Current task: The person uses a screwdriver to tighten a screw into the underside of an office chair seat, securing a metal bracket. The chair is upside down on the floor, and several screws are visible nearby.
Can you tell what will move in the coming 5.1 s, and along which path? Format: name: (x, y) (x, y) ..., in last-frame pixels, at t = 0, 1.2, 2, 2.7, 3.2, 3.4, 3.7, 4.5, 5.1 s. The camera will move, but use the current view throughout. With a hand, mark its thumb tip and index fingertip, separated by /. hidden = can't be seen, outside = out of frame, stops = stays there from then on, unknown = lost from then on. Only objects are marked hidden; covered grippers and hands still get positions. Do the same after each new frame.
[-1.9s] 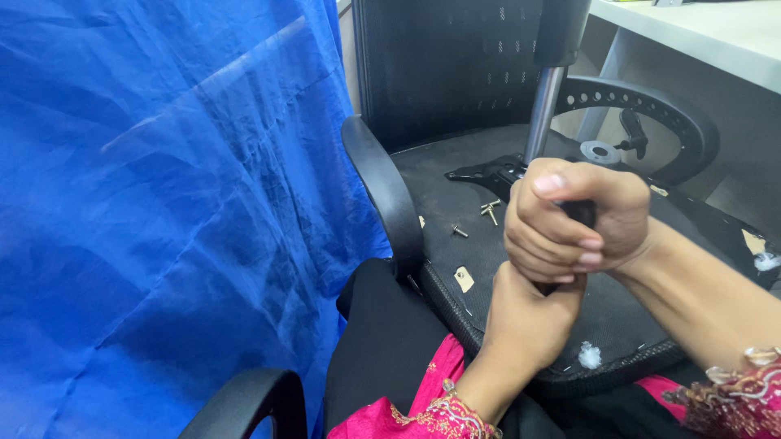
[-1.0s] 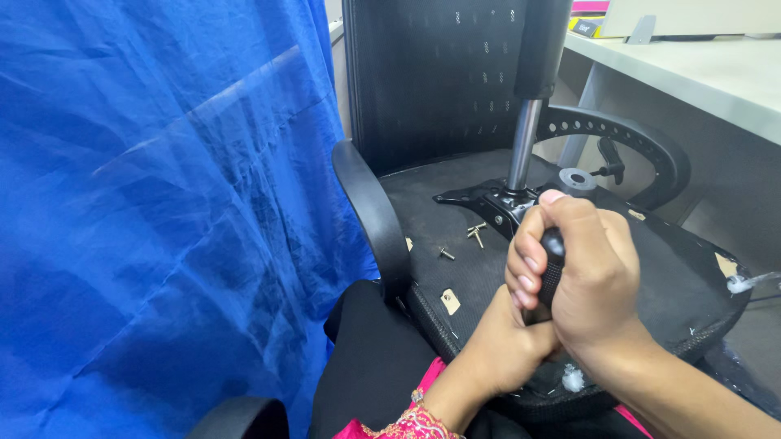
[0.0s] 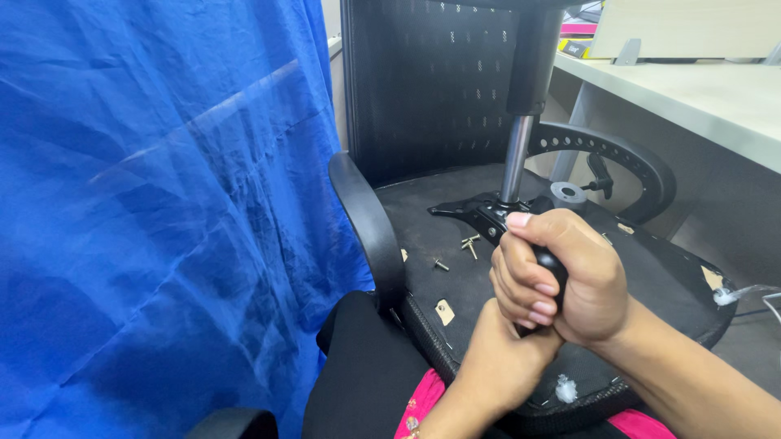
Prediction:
black-handled screwdriver: (538, 307) (554, 317) (560, 302) (536, 309) (547, 316) (552, 315) (549, 318) (552, 335) (624, 304)
left hand: (564, 322)/(555, 328) (589, 369)/(561, 350) (594, 350)/(568, 345) (564, 365)/(547, 358) (571, 312)/(556, 320) (582, 321)/(565, 334) (586, 335)/(564, 334) (574, 402)/(593, 341) (504, 300)/(504, 291)
right hand: (527, 214)/(563, 285) (527, 234)/(582, 300) (529, 243)/(572, 306) (535, 214)/(537, 275) (540, 221)/(541, 272) (540, 236)/(572, 299) (524, 231)/(568, 298) (495, 319)/(516, 306) (613, 265)/(619, 289)

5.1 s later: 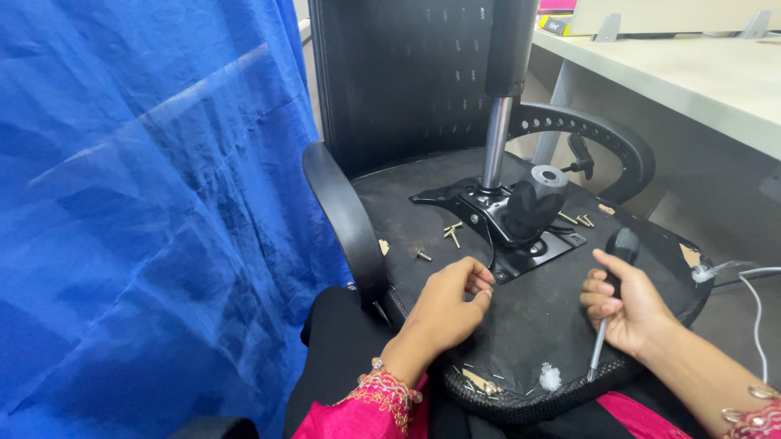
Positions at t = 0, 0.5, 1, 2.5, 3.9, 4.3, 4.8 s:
black-handled screwdriver: (610, 290) (620, 290) (624, 295) (627, 283) (634, 276) (613, 269) (546, 288)
brass screw: (422, 255) (422, 255) (422, 255) (481, 259) (488, 269) (454, 240) (443, 298)
left hand: (486, 293)/(487, 283) (504, 273)/(500, 259) (496, 265)/(494, 251) (479, 247)/(480, 253) (504, 267)/(506, 270) (473, 241)/(468, 246) (444, 308)/(445, 291)
right hand: (599, 251)/(605, 275) (614, 254)/(616, 278) (622, 253)/(616, 280) (627, 246)/(617, 274) (634, 240)/(624, 271) (615, 236)/(599, 262) (556, 251)/(541, 277)

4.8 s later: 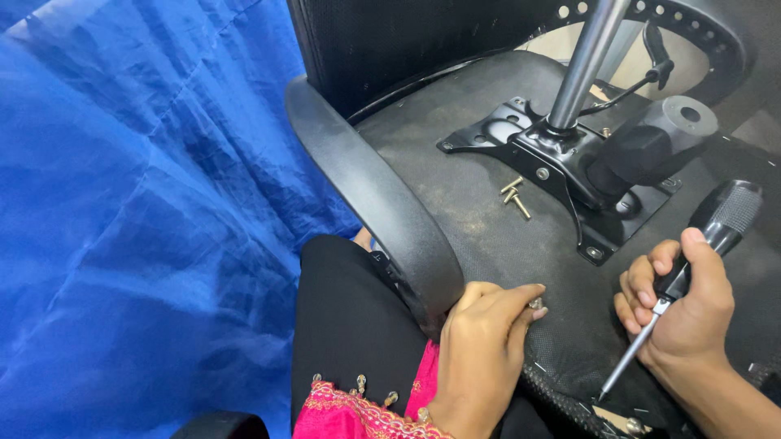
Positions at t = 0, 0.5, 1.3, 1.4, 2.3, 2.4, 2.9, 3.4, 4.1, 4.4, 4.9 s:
black-handled screwdriver: (674, 283) (672, 283) (674, 296) (677, 295) (722, 250) (712, 253) (685, 263) (670, 257) (646, 250) (641, 253) (615, 248)
brass screw: (536, 304) hidden hidden hidden (538, 342) (538, 341) (538, 339) (528, 332) stops
black office chair: (558, 174) (562, 177) (576, 195) (583, 196) (601, 233) stops
left hand: (534, 314)/(537, 292) (512, 326)/(527, 303) (535, 345)/(542, 326) (530, 342)/(545, 324) (515, 339)/(537, 320) (521, 343)/(541, 325) (535, 331)/(525, 320) (532, 329)/(520, 291) (543, 343)/(524, 324) (537, 335)/(525, 318) (534, 335)/(524, 317)
right hand: (699, 232)/(667, 267) (696, 234)/(663, 267) (692, 247)/(662, 284) (694, 247)/(664, 282) (714, 260)/(723, 219) (715, 253)/(720, 215) (695, 258)/(690, 221) (688, 250)/(688, 211) (656, 245)/(655, 208) (651, 249)/(648, 209) (625, 243)/(614, 203)

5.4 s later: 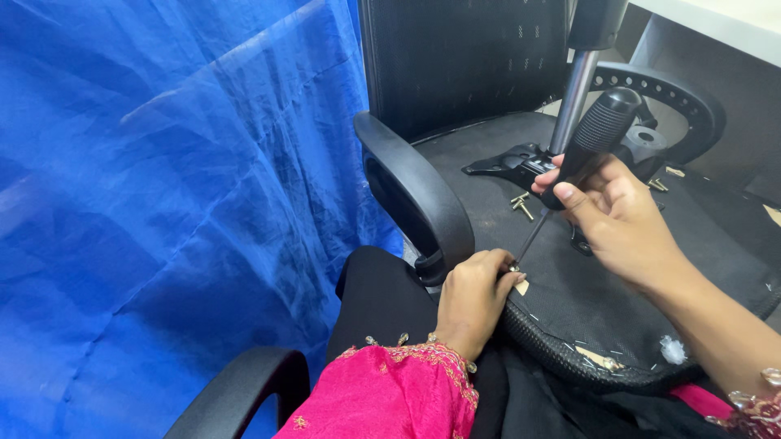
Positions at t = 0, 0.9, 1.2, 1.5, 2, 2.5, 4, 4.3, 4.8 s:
black-handled screwdriver: (561, 189) (536, 182) (538, 183) (541, 180) (531, 190) (539, 188) (541, 187) (549, 187) (548, 188)
left hand: (522, 274)/(510, 263) (525, 250)/(517, 239) (522, 251)/(521, 237) (529, 255)/(525, 233) (528, 252)/(524, 236) (527, 250)/(522, 235) (538, 233)/(530, 221) (544, 233)/(533, 228) (539, 212)/(529, 211)
right hand: (560, 185)/(554, 161) (551, 185)/(531, 158) (540, 196)/(526, 170) (534, 199)/(536, 172) (542, 187)/(520, 166) (543, 193)/(532, 167) (546, 193)/(524, 170) (549, 195)/(535, 174) (545, 204)/(545, 182)

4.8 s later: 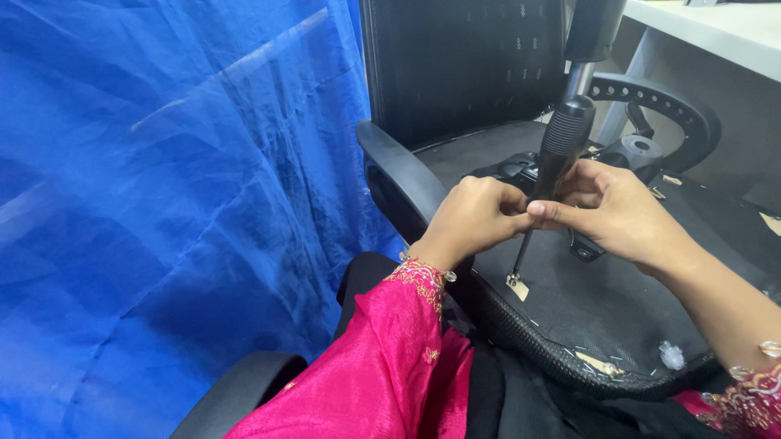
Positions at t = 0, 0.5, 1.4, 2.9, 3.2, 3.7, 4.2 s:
black-handled screwdriver: (543, 193) (541, 196) (545, 197) (530, 210) (530, 208) (530, 208) (536, 207)
left hand: (534, 216)/(525, 216) (536, 221)/(530, 226) (531, 219)/(526, 216) (534, 230)/(523, 225) (531, 233)/(525, 227) (534, 233)/(522, 228) (530, 243)/(530, 233)
right hand: (540, 208)/(541, 187) (543, 210)/(541, 194) (538, 220)/(544, 197) (534, 226)/(522, 202) (539, 235)/(514, 189) (533, 226)/(522, 199) (542, 221)/(516, 188)

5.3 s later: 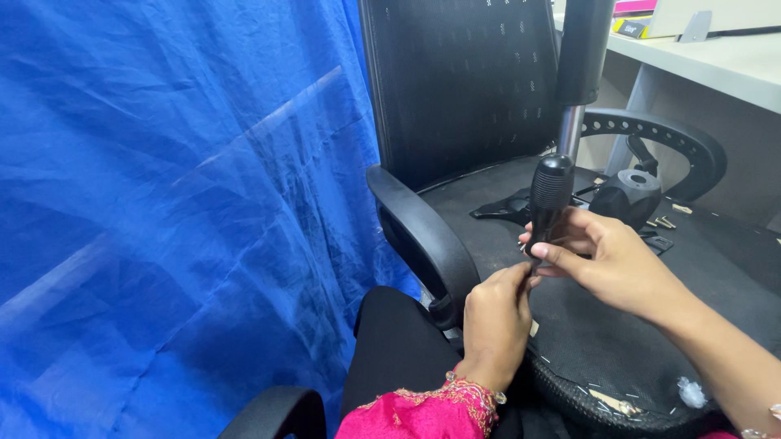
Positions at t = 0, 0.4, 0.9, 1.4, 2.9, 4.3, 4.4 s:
black-handled screwdriver: (539, 238) (537, 240) (536, 243) (532, 246) (540, 256) stops
left hand: (534, 277)/(531, 265) (534, 275)/(533, 270) (530, 278)/(533, 266) (533, 271)/(531, 268) (539, 281)/(532, 287) (538, 281)/(532, 278) (535, 276)/(528, 273)
right hand: (540, 248)/(529, 231) (520, 256)/(530, 235) (530, 259)/(519, 243) (526, 265)/(509, 232) (545, 276)/(529, 251) (529, 269)/(538, 251) (529, 267)/(541, 252)

